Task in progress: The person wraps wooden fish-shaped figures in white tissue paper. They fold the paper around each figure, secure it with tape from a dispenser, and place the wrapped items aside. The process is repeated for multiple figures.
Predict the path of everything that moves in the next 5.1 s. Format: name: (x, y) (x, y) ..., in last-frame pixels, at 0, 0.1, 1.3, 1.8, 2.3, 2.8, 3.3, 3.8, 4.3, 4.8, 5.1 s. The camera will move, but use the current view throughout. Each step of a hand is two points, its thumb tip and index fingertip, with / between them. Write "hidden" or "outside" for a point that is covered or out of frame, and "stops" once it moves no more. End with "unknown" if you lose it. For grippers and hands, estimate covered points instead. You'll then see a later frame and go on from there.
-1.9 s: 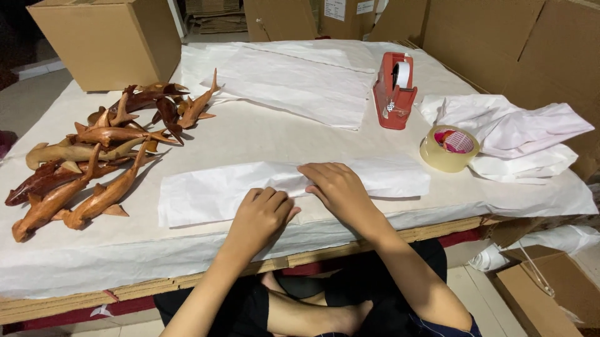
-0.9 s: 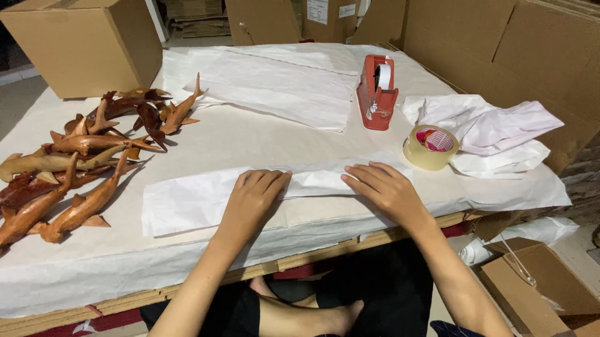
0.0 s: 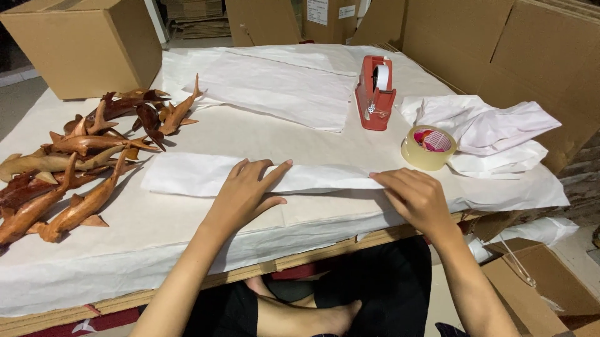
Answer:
white tissue-wrapped figure bundle: (279, 179) (280, 179) (286, 175) (286, 185) (290, 192) (289, 193) (290, 189) (289, 190) (292, 175) (291, 188) (290, 188)
left hand: (285, 201)/(287, 161) (284, 198)/(287, 163) (274, 160)/(278, 155) (273, 171)/(281, 168) (273, 179)/(279, 169) (269, 169)/(288, 160) (273, 168)/(292, 157) (275, 167)/(291, 158) (281, 172)/(292, 159) (277, 167)/(293, 158) (276, 167)/(292, 157)
right hand: (383, 186)/(374, 178) (385, 184)/(373, 175) (381, 177)/(377, 169) (385, 193)/(381, 188) (390, 229)/(379, 228) (337, 257)/(323, 255) (317, 265)/(308, 232) (315, 228)/(298, 221) (310, 187)/(326, 206) (321, 217)/(329, 196) (324, 221)/(330, 208)

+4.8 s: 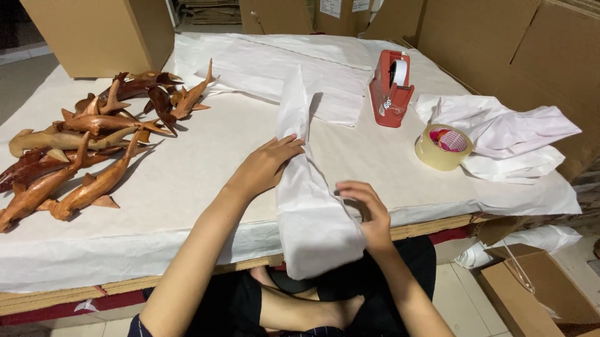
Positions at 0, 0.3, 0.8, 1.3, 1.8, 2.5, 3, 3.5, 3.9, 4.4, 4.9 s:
left hand: (288, 159)/(304, 150) (287, 159)/(304, 150) (285, 160)/(304, 149) (286, 161)/(303, 151) (306, 173)/(303, 155) (309, 178)/(307, 164) stops
right hand: (332, 212)/(341, 191) (335, 216)/(341, 203) (328, 215)/(324, 208) (327, 210)/(327, 211) (349, 199)/(328, 189) (325, 185)/(319, 186) (330, 191)/(319, 182) (333, 227)/(319, 218) (332, 223)/(315, 218) (319, 228)/(302, 216) (322, 253)/(296, 227)

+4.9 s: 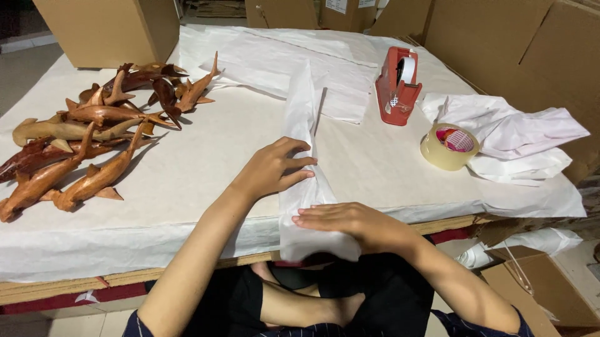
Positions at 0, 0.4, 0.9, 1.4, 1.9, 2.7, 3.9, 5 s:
white tissue-wrapped figure bundle: (304, 180) (305, 162) (302, 161) (299, 160) (299, 157) (301, 154) (316, 158) (318, 167)
left hand: (313, 174)/(313, 163) (304, 172)/(309, 151) (301, 177)/(307, 153) (300, 176)/(304, 148) (286, 155)/(286, 157) (285, 162)/(283, 159) (261, 160)/(261, 156) (282, 162)/(275, 142)
right hand: (324, 253)/(298, 226) (322, 174)/(307, 169) (311, 158)/(315, 141) (306, 160)/(311, 148) (304, 161)/(314, 149) (308, 160)/(319, 155) (369, 164)/(378, 160) (381, 172)/(383, 175)

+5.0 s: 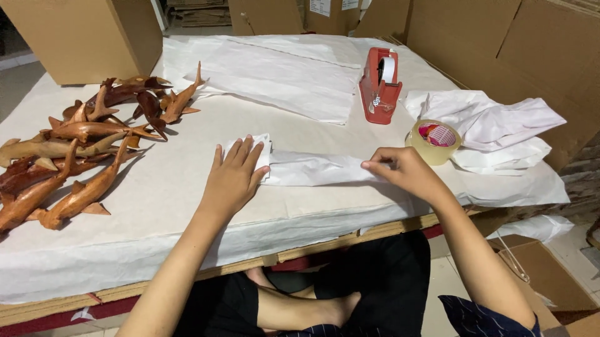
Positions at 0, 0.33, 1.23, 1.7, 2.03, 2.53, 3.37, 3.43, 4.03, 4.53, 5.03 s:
white tissue-wrapped figure bundle: (305, 168) (309, 177) (299, 208) (298, 207) (298, 207) (294, 175) (289, 171) (290, 172) (290, 173) (296, 180) (292, 185)
left hand: (269, 165)/(261, 146) (273, 171)/(266, 148) (275, 163)/(291, 143) (276, 163)/(292, 143) (277, 162)/(291, 144) (276, 165)/(290, 148) (275, 178)/(284, 151) (277, 178)/(284, 152) (276, 170)/(279, 146) (265, 176)/(277, 157) (281, 193)/(286, 178)
right hand: (366, 170)/(369, 172) (362, 191)/(361, 187) (315, 246)/(304, 216) (301, 244)/(282, 236) (299, 248)/(280, 244) (296, 191)/(303, 199) (284, 159)/(287, 152) (284, 161)/(288, 152) (288, 163)/(297, 145) (291, 170)/(288, 157) (292, 180)/(300, 169)

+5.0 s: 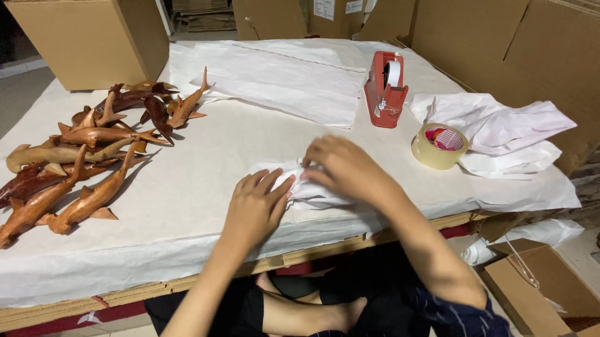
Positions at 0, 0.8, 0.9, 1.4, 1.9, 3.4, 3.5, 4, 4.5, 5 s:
left hand: (290, 195)/(295, 180) (291, 208)/(266, 167) (293, 209)/(261, 160) (281, 200)/(279, 169) (298, 183)/(290, 175) (302, 179)/(299, 178) (302, 178)/(299, 177) (299, 177)/(296, 176) stops
right hand: (301, 182)/(309, 171) (318, 189)/(303, 179) (317, 187)/(302, 178) (315, 195)/(301, 182) (318, 194)/(301, 187) (396, 81)/(404, 90) (396, 80)/(404, 89) (402, 76)/(400, 83) (404, 91)/(392, 104) (412, 81)/(387, 101)

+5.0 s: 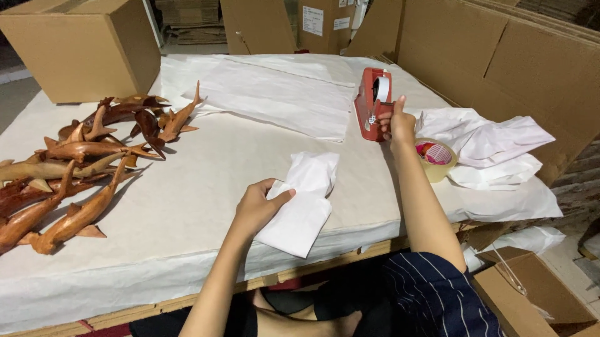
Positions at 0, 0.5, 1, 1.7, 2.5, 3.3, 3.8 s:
strip of clear tape: hidden hidden hidden hidden (383, 106) (346, 115) (307, 167)
right hand: (403, 97)/(379, 116) (392, 100)/(382, 107) (391, 100)/(380, 106) (391, 106)/(378, 114) (390, 106)/(380, 111) (354, 109)/(344, 111) (305, 174)/(300, 157)

